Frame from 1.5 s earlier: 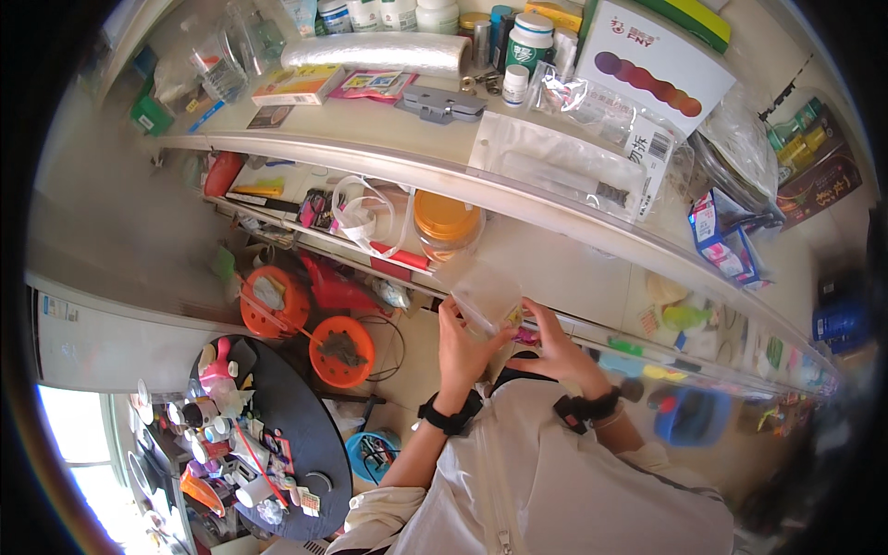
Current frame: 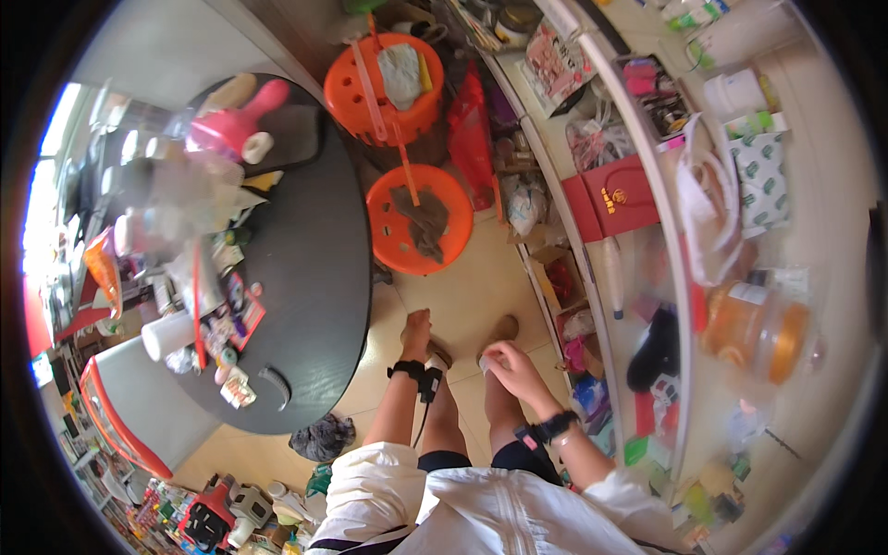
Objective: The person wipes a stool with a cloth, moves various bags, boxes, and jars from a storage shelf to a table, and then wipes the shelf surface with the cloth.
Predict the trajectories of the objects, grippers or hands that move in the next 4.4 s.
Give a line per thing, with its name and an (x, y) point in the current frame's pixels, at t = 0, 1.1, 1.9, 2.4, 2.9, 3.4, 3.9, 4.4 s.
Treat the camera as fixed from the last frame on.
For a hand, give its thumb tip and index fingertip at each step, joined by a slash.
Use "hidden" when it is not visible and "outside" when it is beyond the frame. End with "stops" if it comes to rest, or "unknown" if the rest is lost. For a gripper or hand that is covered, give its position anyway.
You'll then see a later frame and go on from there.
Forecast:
orange round stool: (418, 219) (468, 329) (474, 319) (474, 357) (473, 377) hidden hidden hidden
grey cloth: (422, 221) (485, 309) (476, 379) (542, 346) (544, 344) (558, 355) (595, 393) (551, 390)
left hand: (427, 310)/(427, 315) (446, 371)/(433, 368) (455, 330)/(429, 308) (482, 350)/(496, 322) (473, 375)/(471, 373) (511, 309)/(509, 311) outside (516, 442)/(531, 409)
right hand: (489, 358)/(490, 351) (482, 319)/(479, 298) (483, 392)/(468, 384) (549, 350)/(550, 337) (555, 349)/(556, 333) (565, 367)/(567, 356) (606, 409)/(611, 395) (559, 421)/(571, 392)

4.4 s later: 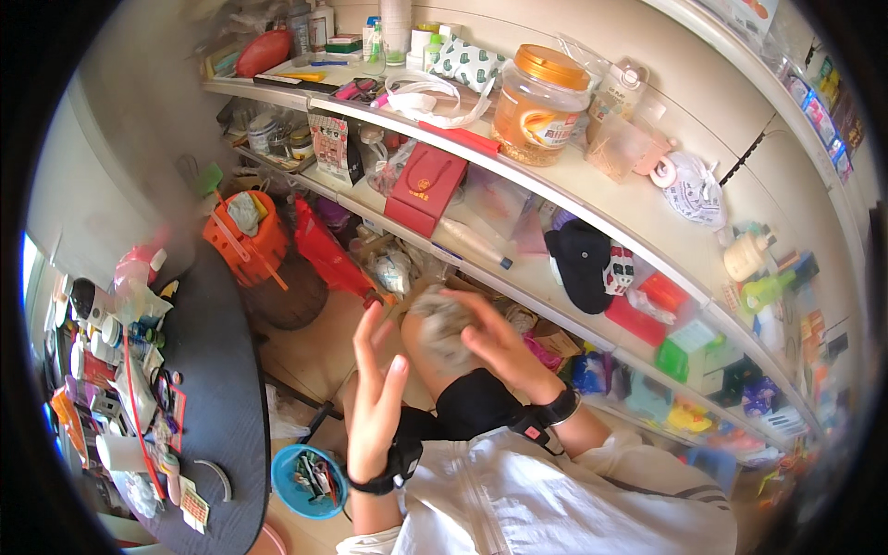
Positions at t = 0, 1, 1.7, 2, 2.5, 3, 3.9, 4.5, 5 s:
grey cloth: (444, 330) (359, 391) (348, 398) (365, 391) (410, 442) (390, 464) (363, 460) (358, 439) (372, 436)
flat box in clear plastic wrap: (495, 205) (491, 206) (433, 221) (422, 237) (313, 239) (235, 347) (193, 354) (205, 365) (205, 365)
left hand: (400, 357)/(379, 309) (352, 394)/(356, 384) (343, 398)/(348, 387) (358, 388)/(366, 380) (425, 450)/(428, 449) (394, 470)/(404, 455) (367, 459)/(377, 460) (351, 432)/(364, 435) (370, 429)/(381, 432)
right hand: (460, 332)/(445, 299) (509, 225)/(530, 198) (478, 232)/(484, 209) (481, 257)/(486, 229) (348, 247)/(362, 207) (237, 309)/(254, 278) (202, 328)/(219, 301) (438, 220)/(454, 215) (437, 201)/(440, 202)

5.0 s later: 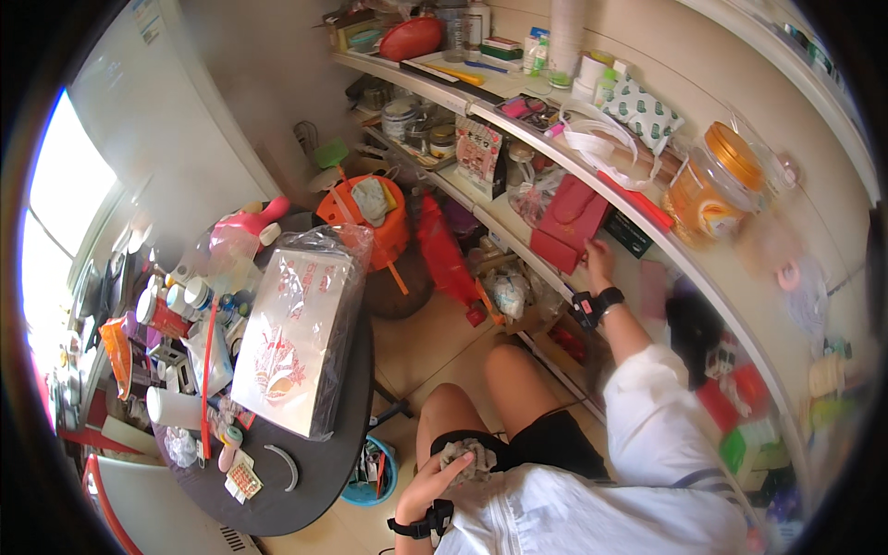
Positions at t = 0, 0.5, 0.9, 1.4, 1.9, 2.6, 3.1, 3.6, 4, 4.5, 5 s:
grey cloth: (468, 459) (488, 459) (492, 463) (463, 461) (481, 438) (471, 430) (475, 446) (466, 458) (449, 472) (449, 471) (487, 432)
red paper gift bag: (569, 222) (515, 274) (316, 312) (274, 311) stops
knotted translucent plastic bag: (536, 196) (536, 196) (536, 196) (536, 196) (536, 196) (535, 218) (516, 204) (400, 267) (281, 409) (245, 448) (245, 448)
left hand: (470, 454)/(476, 457) (498, 454)/(505, 457) (496, 460)/(503, 461) (458, 454)/(464, 454) (480, 429)/(486, 433) (468, 419)/(475, 426) (477, 431)/(487, 436) (467, 450)/(481, 450) (448, 461)/(464, 462) (447, 463)/(461, 461) (488, 415)/(496, 424)
right hand: (586, 239)/(588, 240) (564, 284)/(560, 284) (368, 327)/(367, 323) (486, 329)/(479, 331) (556, 271)/(554, 267) (544, 231)/(548, 223) (546, 187)/(541, 185) (459, 203)/(426, 209) (287, 354)/(271, 359) (286, 432)/(272, 420) (465, 319)/(458, 324)

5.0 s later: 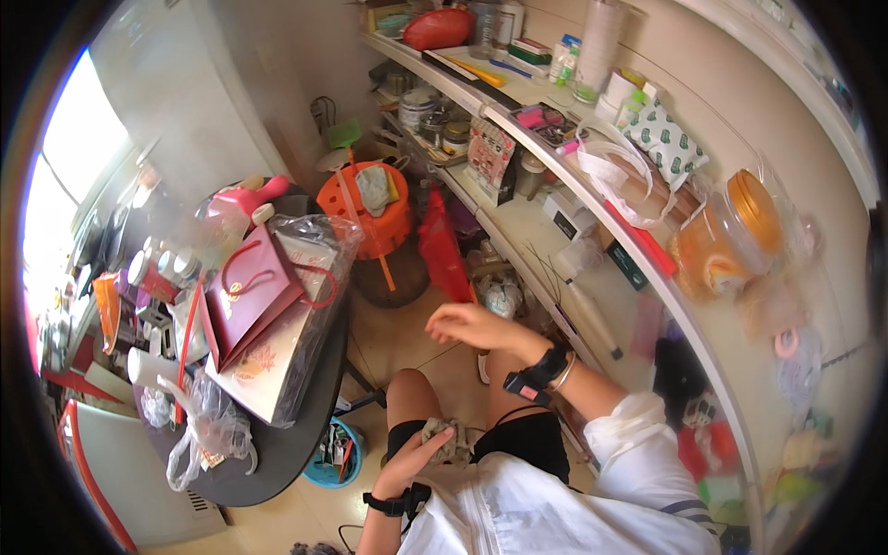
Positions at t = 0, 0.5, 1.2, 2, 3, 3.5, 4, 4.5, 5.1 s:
grey cloth: (444, 440) (449, 422) (417, 406) (416, 407) (411, 407) (417, 408) (418, 405) (424, 411) hidden
bottle with gold lid: (529, 175) (529, 175) (529, 175) (529, 175) (529, 175) (525, 164) (532, 171) (478, 185) (266, 469)
left hand: (447, 424)/(455, 433) (455, 410)/(464, 418) (415, 392)/(422, 401) (414, 391)/(422, 398) (409, 392)/(417, 400) (410, 394)/(417, 402) (413, 391)/(422, 398) (422, 396)/(437, 403) (400, 428)/(411, 425)
right hand: (437, 325)/(430, 329) (543, 269)/(538, 269) (525, 201)/(536, 171) (494, 176)/(513, 160) (506, 162)/(507, 164) (523, 157)/(538, 149) (524, 180)/(541, 155) (472, 200)/(481, 161) (283, 476)/(223, 451)

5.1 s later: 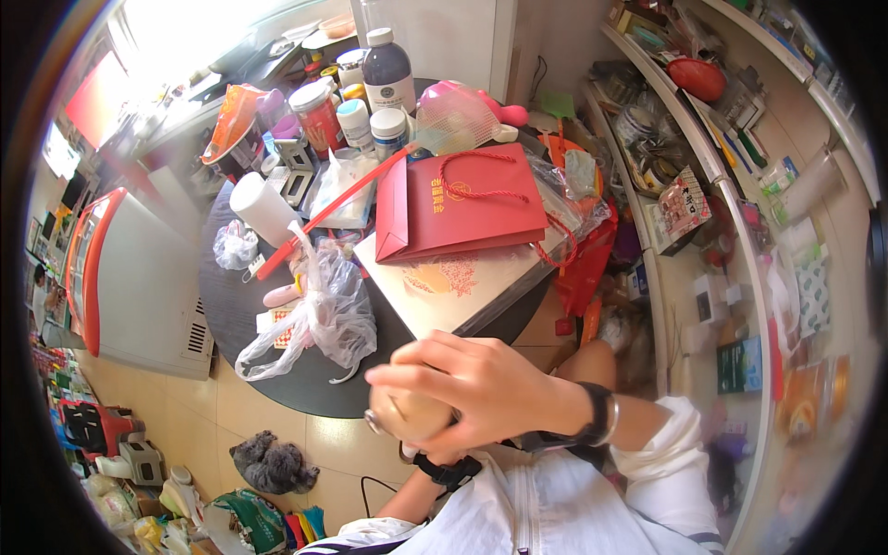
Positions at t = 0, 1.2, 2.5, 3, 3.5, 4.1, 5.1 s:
grey cloth: hidden (526, 403) (528, 389) (527, 405) hidden hidden (498, 409)
bottle with gold lid: (411, 409) (330, 279) stops
jar with white lid and red label: hidden (720, 240) (721, 255) (644, 294) (391, 396) (379, 379) (357, 339)
left hand: (504, 407)/(510, 408) (536, 389)/(533, 400) (528, 376)/(526, 385) (534, 392)/(536, 403) (526, 398)/(533, 405) (525, 400)/(532, 405) (504, 417)/(514, 404)
right hand: (425, 425)/(379, 373) (671, 273)/(672, 270) (697, 251)/(717, 244) (647, 311)/(674, 267) (396, 421)/(382, 367) (401, 399)/(383, 368) (390, 385)/(379, 340)

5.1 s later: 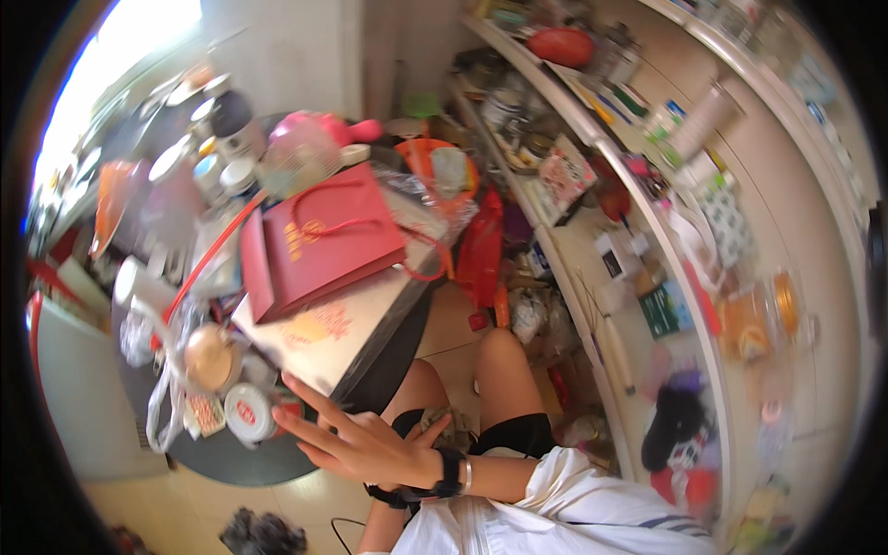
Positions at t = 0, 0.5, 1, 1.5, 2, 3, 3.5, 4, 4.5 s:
grey cloth: (436, 427) (439, 422) (442, 427) (458, 429) (448, 434) (460, 434) hidden hidden hidden
printed snack pouch: (563, 179) (563, 179) (567, 181) (546, 151) (258, 188) (313, 185) (313, 185) hidden hidden
left hand: (444, 434)/(450, 419) (440, 408)/(446, 416) (456, 401)/(463, 407) (464, 416)/(470, 422) (449, 418)/(459, 421) (462, 423)/(465, 427) (502, 424)/(500, 429) (541, 416)/(536, 423) (564, 418)/(558, 425)
right hand: (316, 441)/(285, 404) (566, 244)/(587, 226) (611, 176)/(609, 179) (602, 106)/(604, 124) (320, 42)/(317, 73) (758, 273)/(682, 211) (768, 470)/(749, 475) (761, 470)/(741, 466) (766, 459)/(746, 460)

